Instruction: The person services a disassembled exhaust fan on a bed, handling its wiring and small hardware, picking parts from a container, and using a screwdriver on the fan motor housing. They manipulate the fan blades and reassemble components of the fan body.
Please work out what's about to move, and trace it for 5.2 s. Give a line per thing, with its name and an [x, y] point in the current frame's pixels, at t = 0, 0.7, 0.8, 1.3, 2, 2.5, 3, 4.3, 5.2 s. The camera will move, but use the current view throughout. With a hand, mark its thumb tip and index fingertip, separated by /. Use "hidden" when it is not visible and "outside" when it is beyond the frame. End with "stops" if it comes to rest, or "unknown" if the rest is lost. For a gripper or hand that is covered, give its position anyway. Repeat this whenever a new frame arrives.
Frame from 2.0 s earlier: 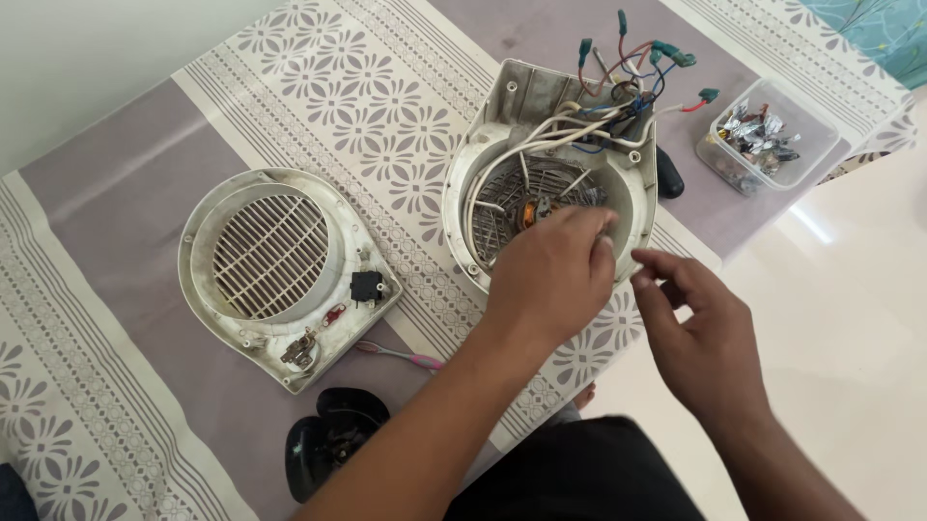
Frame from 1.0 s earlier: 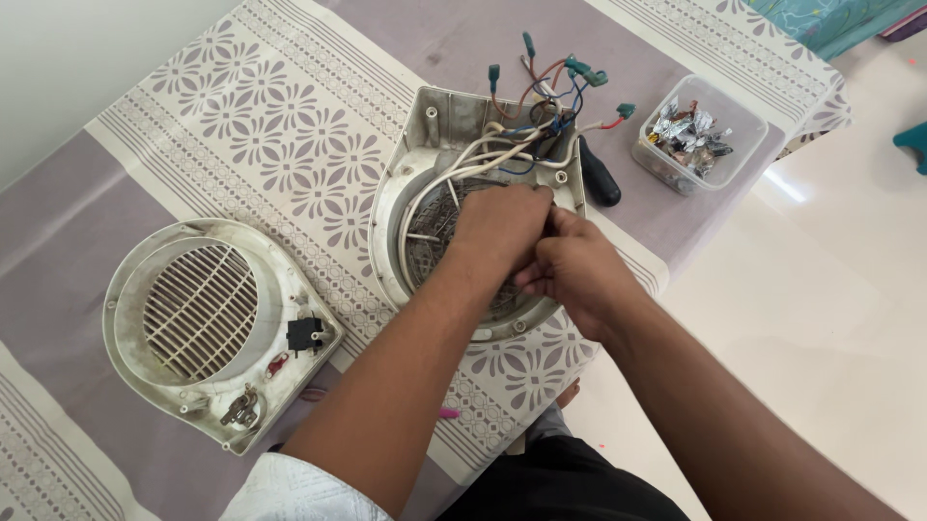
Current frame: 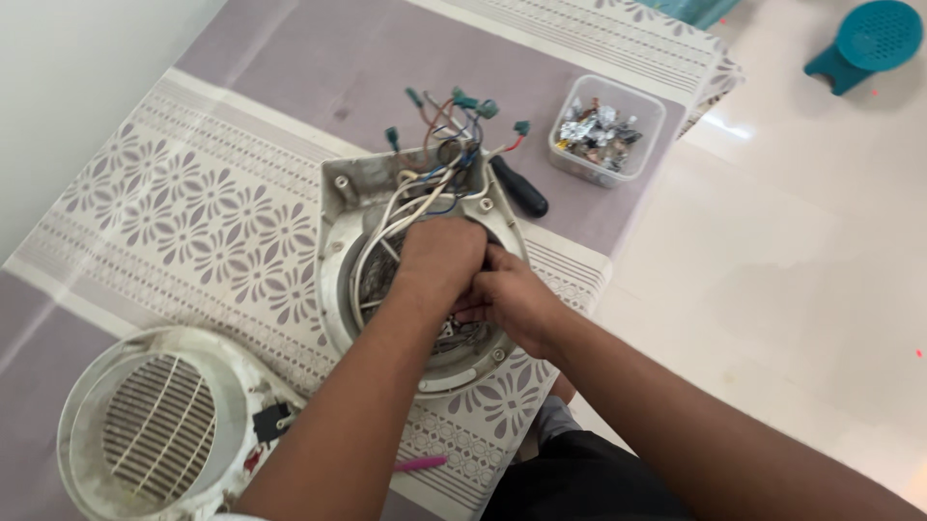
small metal screws: hidden hidden hidden hidden [453, 246] [446, 253] hidden [765, 6] [865, 18]
left hand: [466, 250]/[464, 252] [475, 259]/[476, 250] [477, 257]/[478, 246] [484, 253]/[482, 215] [454, 262]/[442, 234] [451, 262]/[440, 246] [430, 246]/[407, 220] outside [861, 16]/outside
right hand: [470, 284]/[451, 259] [474, 294]/[458, 245] [476, 294]/[461, 237] [482, 295]/[465, 229] [473, 303]/[463, 235] [487, 294]/[475, 248] [498, 254]/[505, 188] outside outside

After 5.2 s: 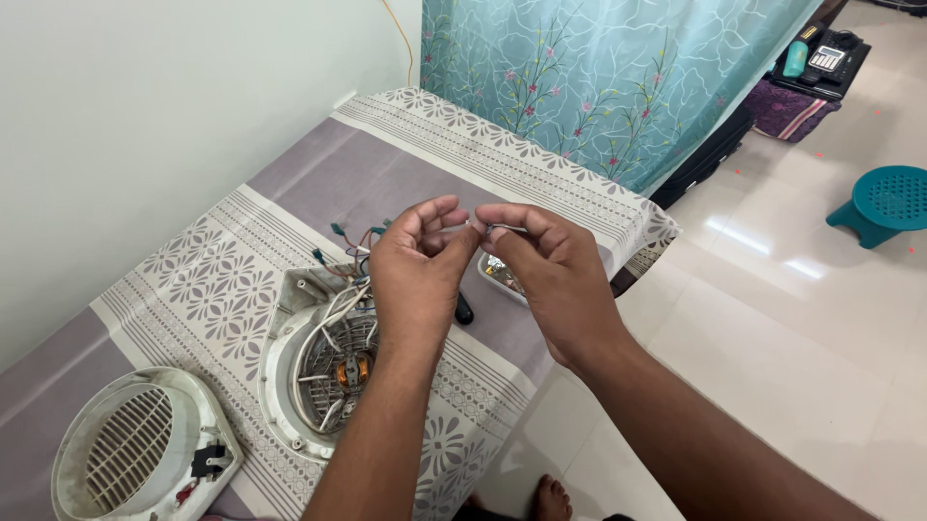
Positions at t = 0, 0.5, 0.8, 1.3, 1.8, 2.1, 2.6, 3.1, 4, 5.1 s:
small metal screws: [477, 226] [514, 214] [505, 206] [504, 217] [526, 232] [524, 230] hidden hidden hidden hidden
left hand: [475, 224]/[453, 198] [507, 215]/[484, 191] [498, 206]/[483, 189] [496, 217]/[489, 199] [520, 244]/[519, 220] [518, 238]/[517, 217] [497, 225]/[503, 205] [518, 219]/[520, 207] [544, 249]/[546, 236] [400, 338]/[414, 312]
right hand: [498, 234]/[479, 214] [528, 216]/[512, 202] [520, 207]/[506, 193] [525, 217]/[513, 209] [544, 234]/[537, 227] [540, 229]/[533, 224] [533, 218]/[526, 215] [537, 219]/[529, 213] [556, 246]/[543, 239] [424, 329]/[402, 319]

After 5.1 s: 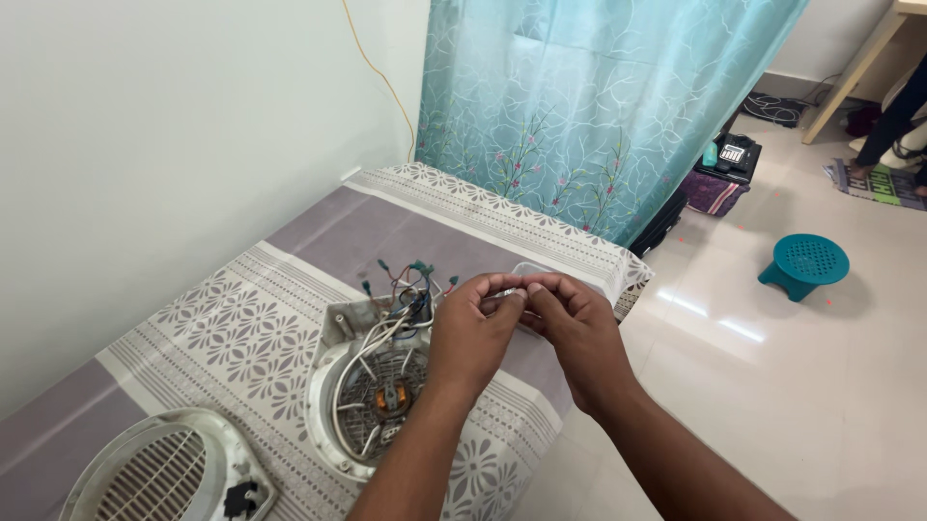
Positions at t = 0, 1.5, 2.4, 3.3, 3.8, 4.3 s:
left hand: [519, 294]/[521, 281] [331, 441]/[371, 400] outside/[29, 335] outside outside [81, 510]/[115, 419]
right hand: [536, 286]/[515, 285] [393, 415]/[385, 371] [346, 298]/[357, 242] [350, 316]/[366, 253] [373, 383]/[415, 303] [272, 424]/[306, 339]

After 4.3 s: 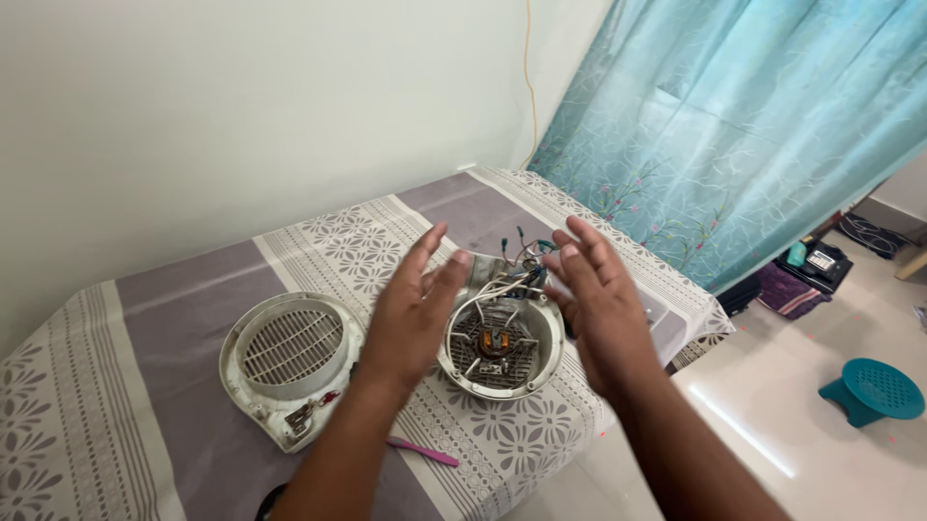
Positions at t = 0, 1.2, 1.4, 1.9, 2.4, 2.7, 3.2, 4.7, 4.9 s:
left hand: [459, 257]/[440, 231] [472, 283]/[467, 263] [480, 298]/[481, 283] [490, 305]/[497, 308] [492, 318]/[498, 325] [463, 304]/[465, 307] [476, 321]/[467, 319] [469, 358]/[477, 338] [473, 358]/[479, 343]
right hand: [574, 248]/[572, 220] [493, 288]/[468, 270] [505, 308]/[484, 290] [515, 320]/[495, 309] [552, 338]/[524, 334] [601, 338]/[569, 333] [574, 349]/[558, 346] [539, 351]/[529, 337] [544, 355]/[529, 339]

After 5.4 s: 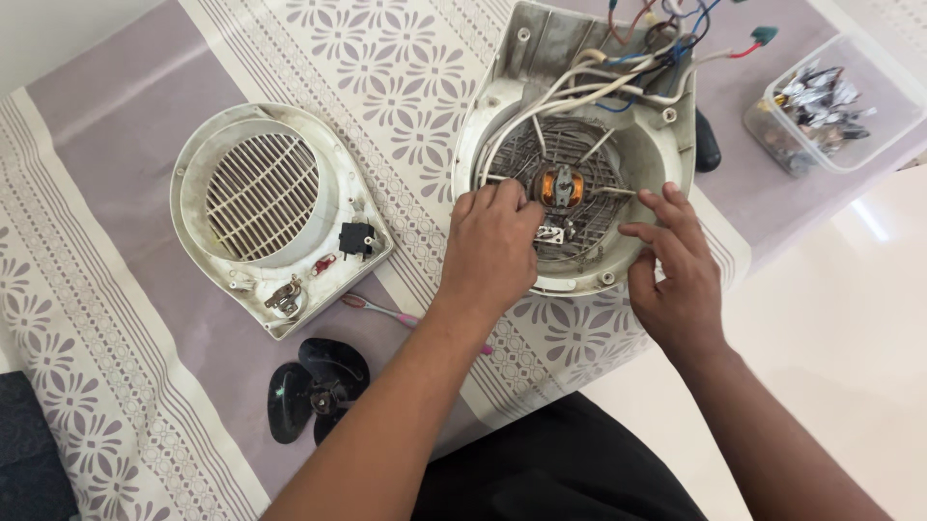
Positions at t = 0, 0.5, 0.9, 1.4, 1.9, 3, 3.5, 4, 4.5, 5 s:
bundle of coloured wires with green connectors: [652, 61] [652, 61] [652, 61] [652, 61] [652, 61] [664, 13] [648, 37] [609, 64] [592, 88] [585, 117]
white fan housing with motor: [574, 156] [574, 156] [574, 156] [574, 156] [574, 156] [587, 137] [583, 139] [592, 137] [592, 132] [581, 148]
left hand: [523, 240]/[535, 226] [516, 251]/[526, 228] [493, 263]/[509, 237] [531, 212]/[540, 181] [610, 96]/[601, 48] [653, 94]/[649, 20] [627, 132]/[631, 46] [567, 112]/[561, 97] [570, 133]/[548, 134] [583, 151]/[565, 157]
right hand: [651, 255]/[625, 232] [651, 264]/[626, 244] [651, 264]/[626, 242] [668, 243]/[648, 217] [735, 112]/[733, 79] [709, 33]/outside [684, 55]/outside [661, 94]/[663, 20] [659, 104]/[637, 33] [626, 191]/[585, 160]

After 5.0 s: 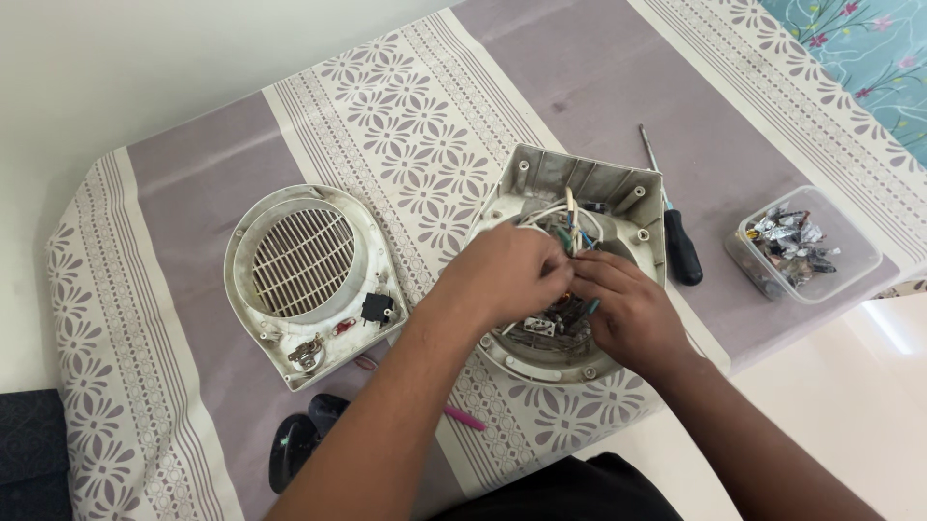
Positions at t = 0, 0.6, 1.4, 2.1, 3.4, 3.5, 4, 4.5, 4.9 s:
bundle of coloured wires with green connectors: [574, 243] [558, 317] [572, 315] [594, 296] [600, 283] [600, 280] [605, 278] [602, 268] [603, 268]
left hand: [563, 279]/[551, 279] [632, 230]/[637, 208] [622, 244]/[598, 237] [627, 238]/[602, 242] [631, 247]/[603, 207] [634, 243]/[607, 203] [626, 223]/[605, 197] [624, 225]/[614, 189] [624, 226]/[619, 186]
right hand: [601, 310]/[568, 282] [603, 333]/[569, 319] [618, 331]/[584, 302] [642, 242]/[620, 202] [639, 207]/[641, 209] [633, 198]/[635, 199] [632, 212]/[629, 206] [639, 211]/[637, 215] [636, 210]/[629, 209]

